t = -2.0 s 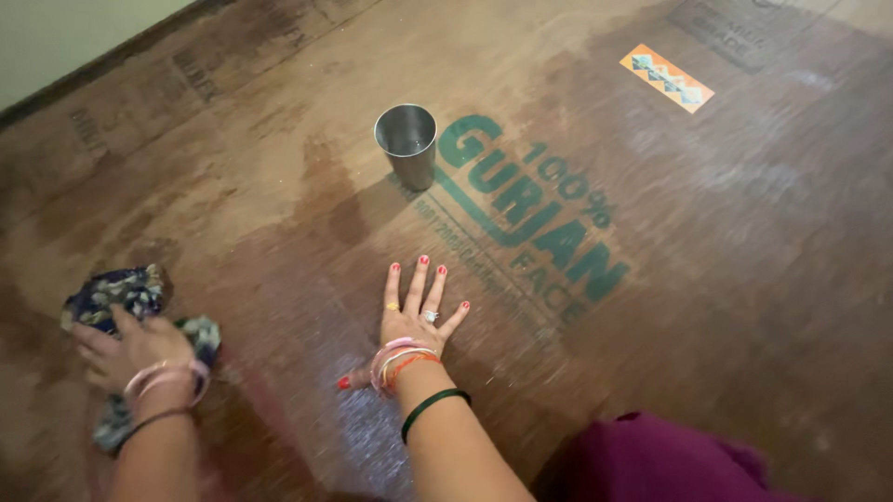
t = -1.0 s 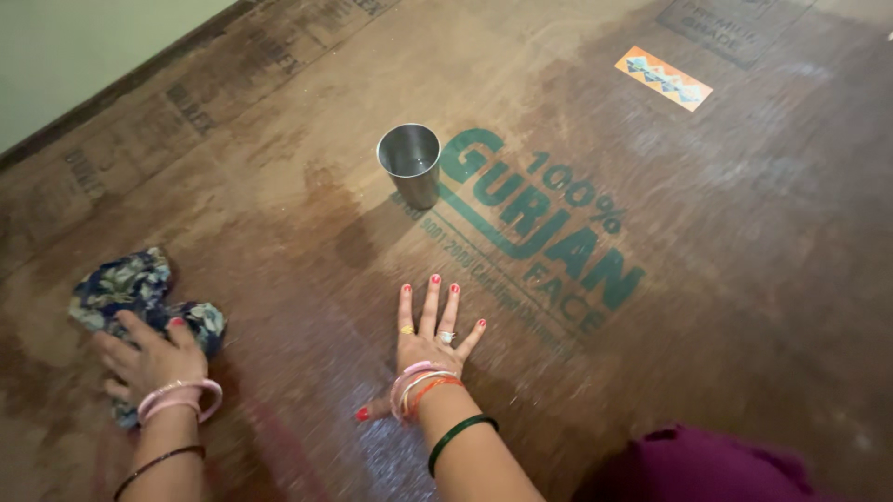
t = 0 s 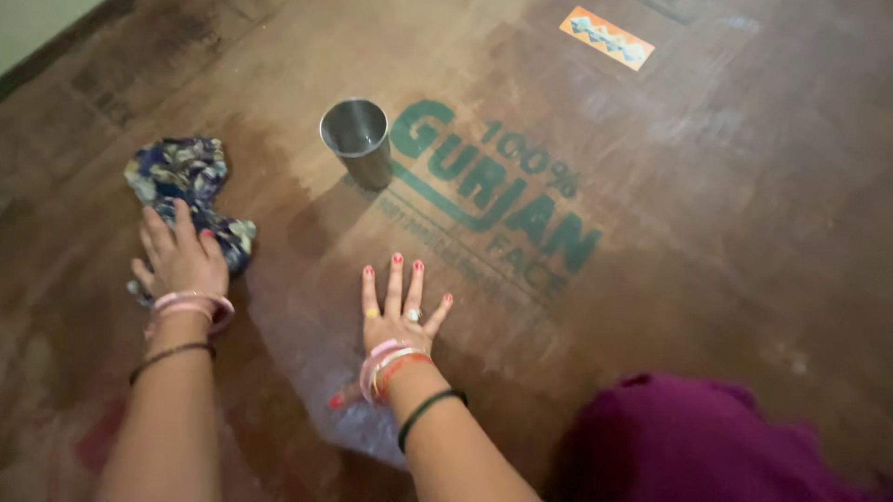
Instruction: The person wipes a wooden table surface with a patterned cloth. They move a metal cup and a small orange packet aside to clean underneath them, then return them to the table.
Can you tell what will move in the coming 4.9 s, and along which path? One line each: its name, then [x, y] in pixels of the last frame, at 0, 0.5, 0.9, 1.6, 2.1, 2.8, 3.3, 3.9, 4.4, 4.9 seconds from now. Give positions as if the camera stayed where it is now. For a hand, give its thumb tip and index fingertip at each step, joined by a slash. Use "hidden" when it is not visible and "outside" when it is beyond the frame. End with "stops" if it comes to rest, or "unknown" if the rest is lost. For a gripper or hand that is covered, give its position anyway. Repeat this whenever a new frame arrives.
blue floral cloth: [186, 202] [190, 420] [174, 434] [183, 433] [188, 409] outside outside [316, 499] [315, 452] [318, 456]
left hand: [213, 235]/[181, 202] [222, 467]/[180, 427] [206, 477]/[158, 437] [214, 474]/[167, 431] [190, 425]/[171, 386] outside outside outside/[323, 479] [343, 477]/[318, 440] [345, 474]/[320, 441]
right hand: [336, 416]/[375, 267] outside/[333, 362] outside/[274, 458] outside/[282, 454] outside/[289, 428] outside/[300, 457] outside outside/[382, 498] outside/[378, 456] outside/[383, 460]

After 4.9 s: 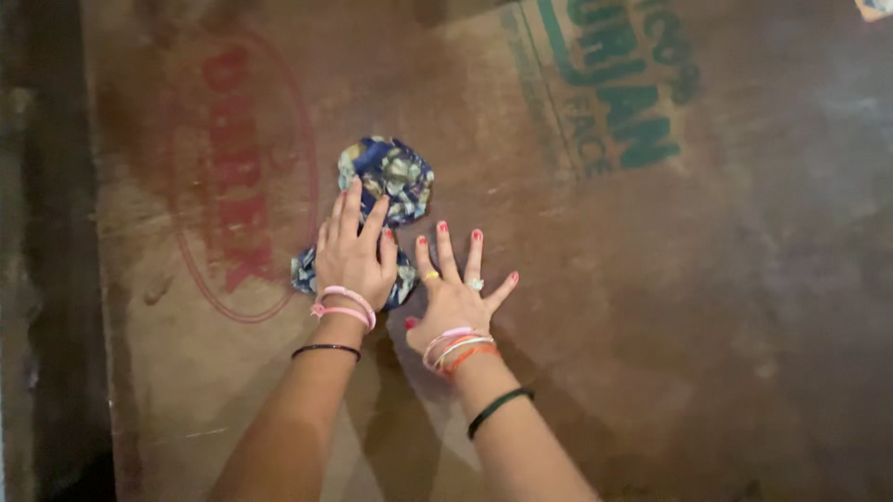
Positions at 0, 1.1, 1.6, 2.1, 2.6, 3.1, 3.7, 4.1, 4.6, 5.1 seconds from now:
blue floral cloth: [377, 209] [367, 210] [127, 263] [329, 230] [88, 209] [287, 291] [294, 289] [299, 287] [299, 280] [307, 273]
left hand: [387, 235]/[383, 200] [373, 245]/[372, 208] [145, 280]/[114, 264] [339, 256]/[335, 214] [116, 230]/[86, 210] [319, 320]/[294, 285] [322, 314]/[300, 277] [324, 311]/[305, 276] [324, 303]/[305, 270] [339, 295]/[314, 265]
right hand: [408, 332]/[421, 242] [405, 276]/[437, 233] [389, 275]/[437, 234] [391, 283]/[434, 244] [390, 284]/[433, 246] [394, 285]/[438, 245] [399, 281]/[446, 243] [403, 279]/[450, 241] [396, 282]/[445, 240] [450, 372]/[463, 285]

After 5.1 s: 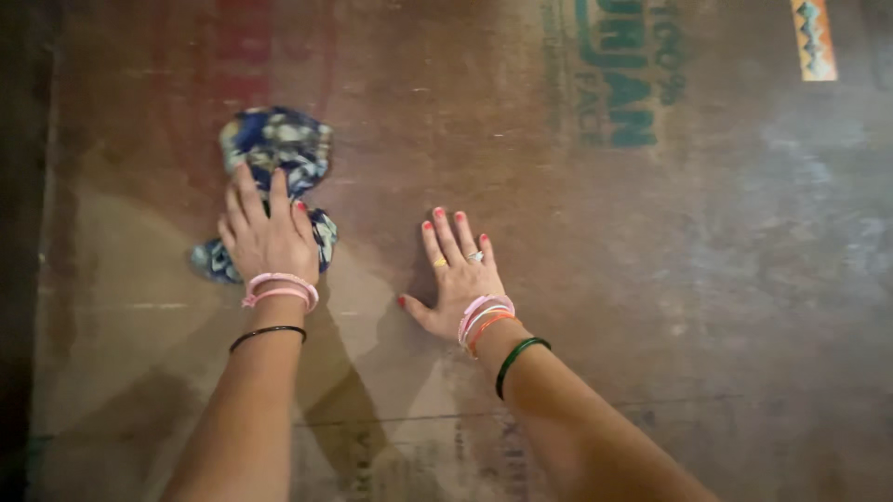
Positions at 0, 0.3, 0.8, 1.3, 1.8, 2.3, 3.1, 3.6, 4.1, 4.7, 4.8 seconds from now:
blue floral cloth: [275, 179] [407, 260] [206, 306] [210, 316] [143, 256] [132, 336] [252, 164] [119, 312] [113, 468] [376, 363] [362, 360]
left hand: [306, 208]/[283, 172] [448, 306]/[429, 261] [240, 331]/[208, 302] [272, 331]/[226, 304] [168, 276]/[142, 244] [163, 330]/[121, 308] [251, 184]/[243, 152] [143, 306]/[104, 294] [120, 455]/[80, 464] [407, 374]/[374, 350] [377, 380]/[353, 349]
right hand: [406, 298]/[432, 220] [414, 296]/[446, 233] [460, 288]/[451, 241] [443, 293]/[451, 244] [349, 296]/[311, 233] [347, 292]/[321, 248] [356, 287]/[333, 240] [368, 325]/[310, 256] [378, 348]/[310, 269] [397, 346]/[345, 260] [395, 347]/[344, 260]

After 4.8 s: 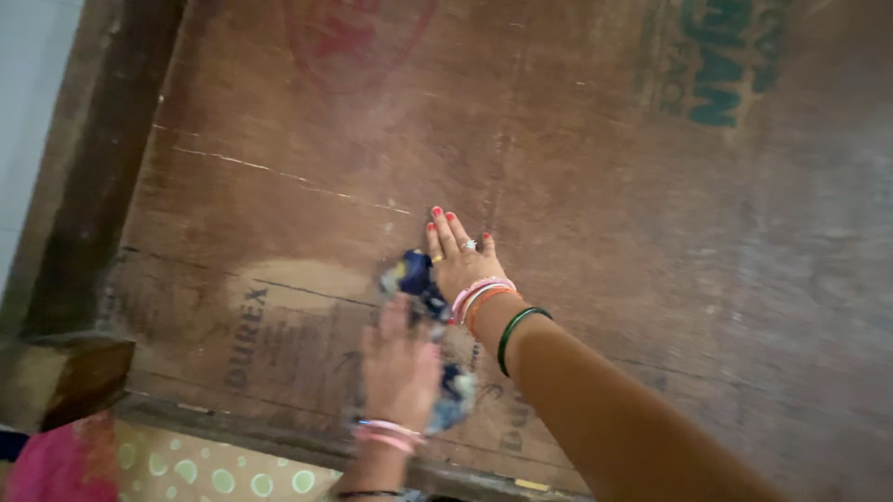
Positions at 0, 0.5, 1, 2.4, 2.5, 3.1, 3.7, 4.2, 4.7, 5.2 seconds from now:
blue floral cloth: [419, 321] [193, 271] [451, 351] [525, 375] [465, 333] [585, 222] [650, 240] [671, 236] [754, 178] outside
left hand: [427, 343]/[414, 308] [243, 264]/[204, 244] [525, 347]/[533, 309] [557, 392]/[560, 365] [482, 344]/[488, 315] [611, 245]/[609, 210] [668, 274]/[676, 240] [693, 273]/[702, 240] [770, 213]/[796, 175] outside
right hand: [452, 319]/[434, 224] [460, 321]/[437, 225] [475, 253]/[491, 215] [494, 276]/[503, 250] [513, 288]/[519, 266] [641, 342]/[716, 269] [665, 311]/[698, 281] [674, 324]/[699, 293] [835, 290]/[867, 267] outside

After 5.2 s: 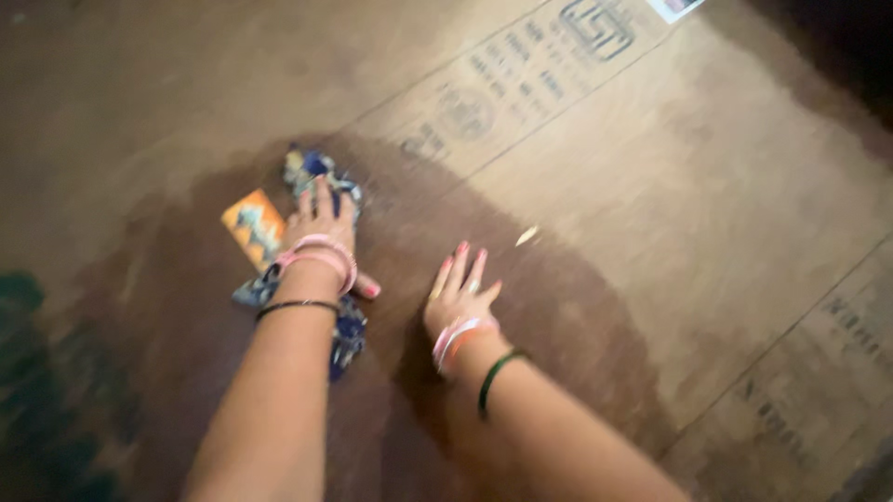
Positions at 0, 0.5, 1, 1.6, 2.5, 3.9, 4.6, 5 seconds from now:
blue floral cloth: [318, 244] [340, 213] [341, 227] [333, 267] [296, 311] outside [219, 164] outside
left hand: [371, 302]/[342, 186] [380, 289]/[350, 176] [382, 293]/[351, 176] [370, 309]/[353, 182] [306, 321]/[315, 258] [42, 205]/outside [269, 192]/[272, 146] outside
right hand: [451, 310]/[452, 252] [452, 322]/[454, 260] [446, 302]/[451, 262] [458, 312]/[457, 268] [171, 439]/[219, 306] [171, 364]/[227, 247] [198, 324]/[233, 259] [211, 301]/[239, 244]

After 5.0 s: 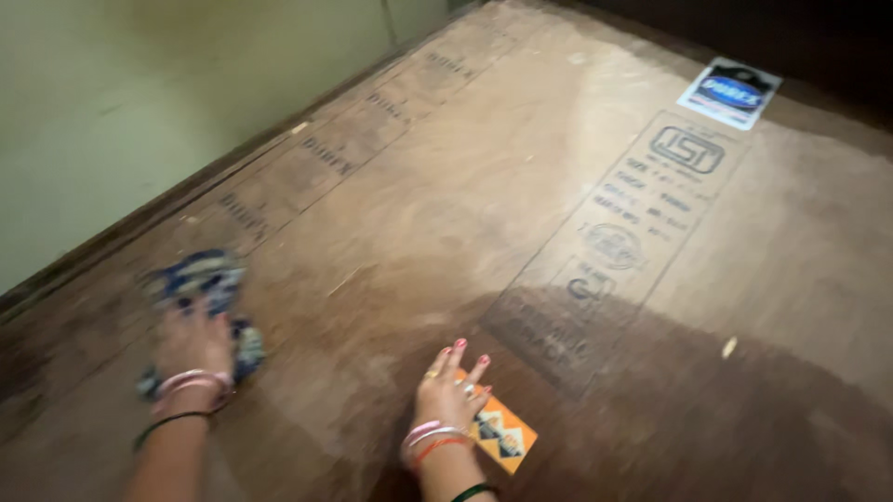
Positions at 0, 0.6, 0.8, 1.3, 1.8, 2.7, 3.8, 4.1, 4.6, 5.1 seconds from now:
blue floral cloth: [199, 314] [504, 253] [412, 223] [222, 310] [341, 378] [342, 400] [315, 420] [316, 397] outside outside
steel cup: outside outside outside outside outside [264, 388] [541, 370] [544, 366] [552, 357] [552, 357]
left hand: [226, 314]/[203, 294] [505, 270]/[511, 242] [420, 233]/[415, 212] [220, 310]/[196, 296] [370, 382]/[346, 347] [285, 456]/[247, 398] [356, 428]/[327, 381] [350, 400]/[328, 362] outside outside
right hand: [436, 400]/[450, 348] [447, 379]/[456, 346] [447, 385]/[460, 347] [431, 413]/[446, 355] [446, 449]/[460, 405] [442, 460]/[451, 407] [514, 397]/[563, 368] [499, 417]/[542, 409] outside/[407, 462] outside/[368, 487]

